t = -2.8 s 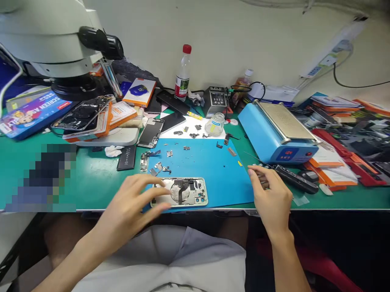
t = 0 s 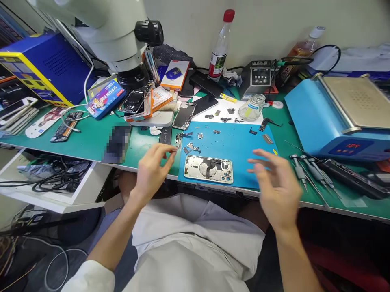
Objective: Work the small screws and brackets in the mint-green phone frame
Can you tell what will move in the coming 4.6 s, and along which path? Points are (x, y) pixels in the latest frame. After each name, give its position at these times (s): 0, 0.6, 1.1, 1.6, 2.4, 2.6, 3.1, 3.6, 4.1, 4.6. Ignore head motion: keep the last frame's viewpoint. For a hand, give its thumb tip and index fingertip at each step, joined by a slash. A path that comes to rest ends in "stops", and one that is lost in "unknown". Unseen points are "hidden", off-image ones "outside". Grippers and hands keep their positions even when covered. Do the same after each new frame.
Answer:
mint-green phone frame: (208, 170) (208, 170) (215, 172) (214, 172) (215, 172) stops
small metal bracket with black flex cable: (192, 148) (192, 148) (192, 148) (192, 148) (192, 148) (192, 148) (192, 148) (192, 148) (198, 150) (228, 166)

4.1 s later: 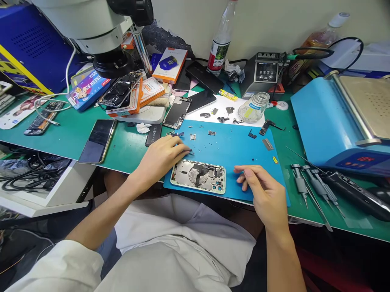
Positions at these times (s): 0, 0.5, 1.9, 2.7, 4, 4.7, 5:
small metal bracket with black flex cable: (190, 152) (222, 175) (214, 175) stops
left hand: (190, 150)/(189, 152) (224, 176)/(223, 182) (207, 184)/(216, 184) (207, 185)/(215, 184) (208, 179)/(209, 178) (214, 189)/(218, 185) (211, 187)/(215, 183)
right hand: (245, 168)/(235, 170) (231, 183)/(224, 177) (219, 173)/(213, 176) (220, 172)/(217, 176) (222, 172)/(221, 175) (218, 174)/(217, 178) (218, 173)/(217, 177)

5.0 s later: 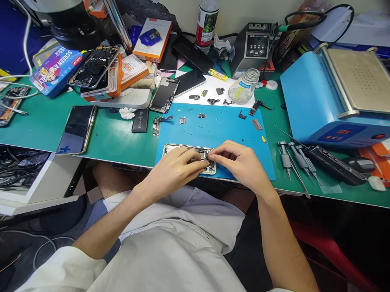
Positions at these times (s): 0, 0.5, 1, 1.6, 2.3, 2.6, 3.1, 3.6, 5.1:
mint-green phone frame: (190, 159) (190, 159) (189, 159) (189, 160) (189, 159) (189, 159) (194, 159) (199, 157) (198, 154)
gray precision screwdriver: (299, 158) (299, 158) (299, 158) (299, 158) (299, 158) (299, 158) (297, 158) (267, 146) (314, 165)
left hand: (202, 167)/(207, 164) (203, 166)/(208, 163) (203, 167)/(209, 162) (202, 167)/(208, 163) (201, 167)/(207, 164) (203, 169)/(208, 165) (192, 169)/(188, 155) (194, 166)/(192, 152) (189, 153)/(193, 150)
right hand: (209, 153)/(208, 158) (208, 153)/(207, 157) (209, 152)/(207, 156) (208, 153)/(208, 157) (227, 148)/(220, 149) (231, 146)/(224, 148) (286, 150)/(288, 154) (269, 145)/(268, 145) (317, 158)/(314, 161)

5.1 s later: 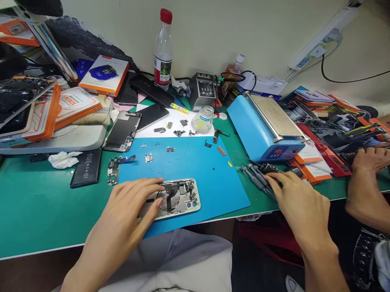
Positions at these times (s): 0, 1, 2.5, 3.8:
gray precision screwdriver: (268, 180) (300, 177) (243, 171) (195, 174)
left hand: (158, 199)/(163, 193) (161, 205)/(163, 193) (157, 200)/(163, 198) (172, 195)/(184, 186)
right hand: (269, 175)/(267, 176) (286, 180)/(281, 171) (238, 168)/(248, 149) (194, 172)/(208, 149)

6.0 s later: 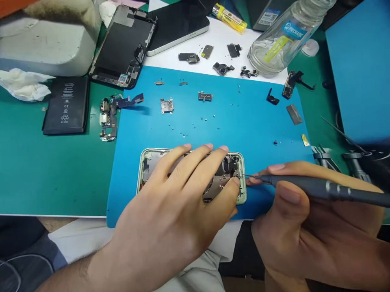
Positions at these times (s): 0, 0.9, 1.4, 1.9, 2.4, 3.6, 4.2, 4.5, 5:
mint-green phone frame: (192, 176) (193, 175) (192, 175) (191, 176) (199, 185) (209, 189) (209, 189) (209, 189) (209, 186)
gray precision screwdriver: hidden hidden hidden hidden (330, 181) (322, 194) (318, 193) (318, 194) (384, 169)
left hand: (225, 196)/(232, 181) (222, 196)/(233, 183) (224, 192)/(232, 183) (244, 215)/(239, 188) (248, 219)/(248, 195) (269, 239)/(310, 249) (269, 241)/(304, 247) (268, 239)/(303, 246) (215, 184)/(243, 182)

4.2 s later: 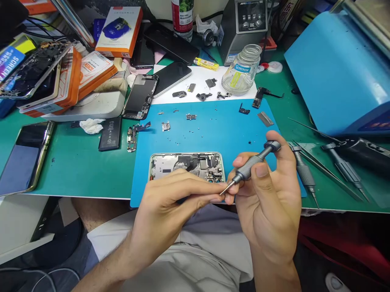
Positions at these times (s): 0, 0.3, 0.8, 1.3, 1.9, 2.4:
gray precision screwdriver: (251, 166) (250, 166) (297, 148) (300, 154) stops
left hand: (222, 197)/(234, 192) (221, 196)/(233, 192) (196, 172)/(216, 170) (206, 173)/(213, 173) (217, 176)/(211, 176) (219, 176)/(215, 177)
right hand: (254, 158)/(266, 133) (253, 157)/(266, 132) (292, 143)/(329, 122) (289, 150)/(332, 127) (289, 153)/(336, 127) (283, 153)/(331, 126)

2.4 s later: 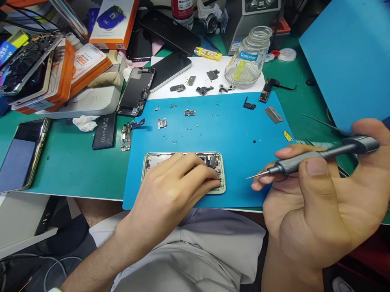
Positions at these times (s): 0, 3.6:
left hand: (217, 179)/(213, 180) (204, 176)/(215, 176)

